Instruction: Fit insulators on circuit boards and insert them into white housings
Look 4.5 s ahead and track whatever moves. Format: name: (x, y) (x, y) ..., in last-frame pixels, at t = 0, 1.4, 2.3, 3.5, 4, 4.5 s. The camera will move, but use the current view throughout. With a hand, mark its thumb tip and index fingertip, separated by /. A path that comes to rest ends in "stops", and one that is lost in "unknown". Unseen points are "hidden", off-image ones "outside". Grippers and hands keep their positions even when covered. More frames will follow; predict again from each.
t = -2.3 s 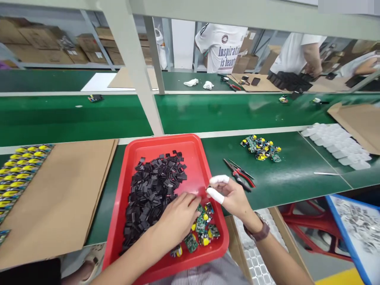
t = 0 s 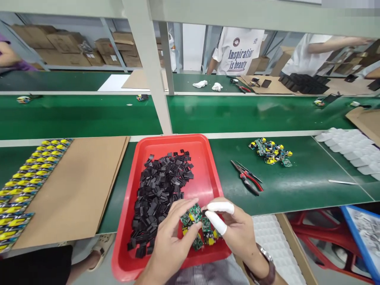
green circuit board with yellow transformer: (192, 216) (202, 211) (204, 211) (199, 217) (236, 173) hidden
left hand: (197, 223)/(196, 202) (197, 217)/(196, 217) (204, 220)/(203, 222) (196, 222)/(205, 209) (199, 214)/(200, 196) (183, 222)/(187, 212)
right hand: (210, 214)/(208, 212) (208, 211)/(209, 210) (210, 214)/(210, 212) (205, 222)/(203, 215) (242, 174)/(238, 172) (233, 164)/(230, 158)

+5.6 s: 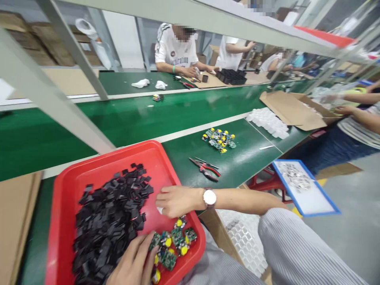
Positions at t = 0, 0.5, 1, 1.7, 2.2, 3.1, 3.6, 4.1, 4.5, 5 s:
green circuit board with yellow transformer: hidden hidden hidden (146, 241) (146, 248) (141, 245) (153, 246) (156, 246) (154, 248) (157, 250)
small black insulator: hidden hidden (148, 199) (151, 215) (151, 236) (161, 226) (161, 240) (159, 241) (158, 243) (161, 244)
left hand: (153, 253)/(158, 238) (154, 256)/(156, 238) (151, 260)/(154, 238) (142, 248)/(150, 227) (153, 244)/(158, 246) (142, 254)/(146, 229) (159, 252)/(154, 231) (158, 261)/(151, 238) (160, 259)/(154, 242) (163, 262)/(158, 247)
right hand: (165, 209)/(171, 210) (153, 200)/(151, 196) (159, 198)/(154, 198) (160, 215)/(153, 218) (169, 241)/(148, 247) (168, 228)/(163, 227) (166, 243)/(162, 239) (164, 242)/(155, 241) (164, 245)/(154, 247) (166, 247)/(160, 254)

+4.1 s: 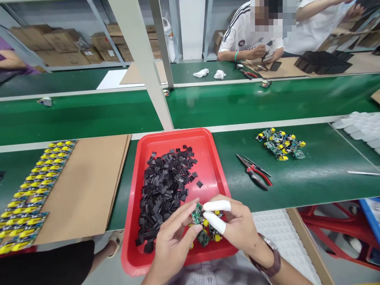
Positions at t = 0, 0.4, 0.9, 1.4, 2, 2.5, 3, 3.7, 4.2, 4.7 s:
green circuit board with yellow transformer: (198, 214) (198, 214) (199, 217) (201, 220) (202, 222) (201, 220) (201, 224) (202, 226) (204, 223) (203, 221)
small black insulator: (203, 211) (202, 212) (202, 214) (202, 215) (204, 214) (206, 215) (204, 220) (204, 219) (206, 215) (206, 215)
left hand: (197, 225)/(196, 205) (199, 225)/(197, 210) (201, 229)/(200, 215) (204, 230)/(203, 217) (203, 230)/(204, 216) (204, 231)/(202, 213) (204, 236)/(202, 219) (208, 233)/(205, 216) (207, 229)/(207, 212) (208, 228)/(208, 211)
right hand: (207, 214)/(202, 209) (206, 217)/(201, 213) (206, 219)/(202, 221) (208, 219)/(203, 222) (205, 222)/(202, 217) (209, 220)/(205, 216) (209, 225)/(205, 227) (211, 229)/(202, 231) (209, 220)/(206, 217) (209, 219)/(205, 215)

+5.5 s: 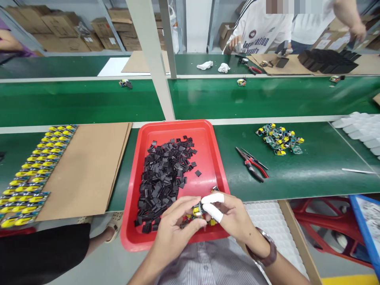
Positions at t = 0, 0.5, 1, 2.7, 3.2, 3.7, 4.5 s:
green circuit board with yellow transformer: hidden hidden hidden (185, 220) (188, 201) (181, 195) (190, 203)
small black insulator: (198, 173) (198, 173) (198, 173) (198, 173) (197, 174) (199, 190) (198, 200)
left hand: (202, 219)/(203, 203) (201, 220)/(206, 204) (200, 218)/(201, 200) (183, 201)/(183, 191) (189, 206)/(193, 193) (180, 201)/(183, 185) (181, 192)/(192, 195)
right hand: (205, 208)/(201, 205) (206, 212)/(203, 208) (206, 212)/(203, 199) (258, 139)/(256, 129) (200, 173)/(198, 176) (201, 194)/(200, 192) (202, 202)/(200, 200)

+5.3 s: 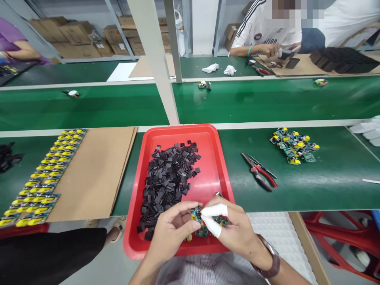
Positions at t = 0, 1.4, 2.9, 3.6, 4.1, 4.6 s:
green circuit board with yellow transformer: hidden hidden (198, 224) (191, 223) (198, 210) (202, 215)
left hand: (199, 225)/(197, 207) (196, 217)/(199, 206) (196, 218)/(199, 213) (194, 229)/(199, 212) (194, 217)/(200, 199) (208, 225)/(204, 203)
right hand: (207, 218)/(202, 220) (205, 224)/(201, 207) (278, 140)/(273, 135) (201, 175)/(197, 175) (219, 206)/(218, 204) (214, 213)/(212, 211)

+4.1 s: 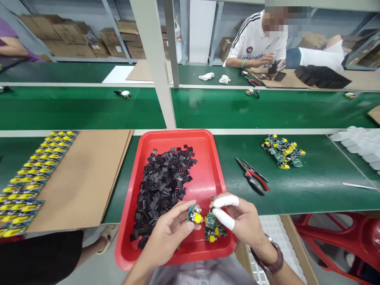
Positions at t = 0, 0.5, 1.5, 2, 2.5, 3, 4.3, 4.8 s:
green circuit board with yellow transformer: (195, 215) (200, 220) (192, 220) (195, 218) (196, 219) (202, 219) (191, 226) (263, 165)
small black insulator: (212, 207) (208, 213) (197, 218) (199, 217) (199, 215) (205, 213) (194, 220) hidden
left hand: (192, 222)/(197, 204) (205, 230)/(201, 207) (194, 228)/(193, 206) (200, 229)/(198, 208) (202, 227)/(199, 208) (207, 231)/(202, 206) (193, 228)/(195, 215) unknown
right hand: (216, 211)/(215, 209) (211, 218)/(209, 215) (203, 223)/(199, 220) (205, 227)/(196, 225) (205, 222)/(198, 222) (208, 218)/(205, 214) (200, 230)/(193, 221) (271, 167)/(264, 163)

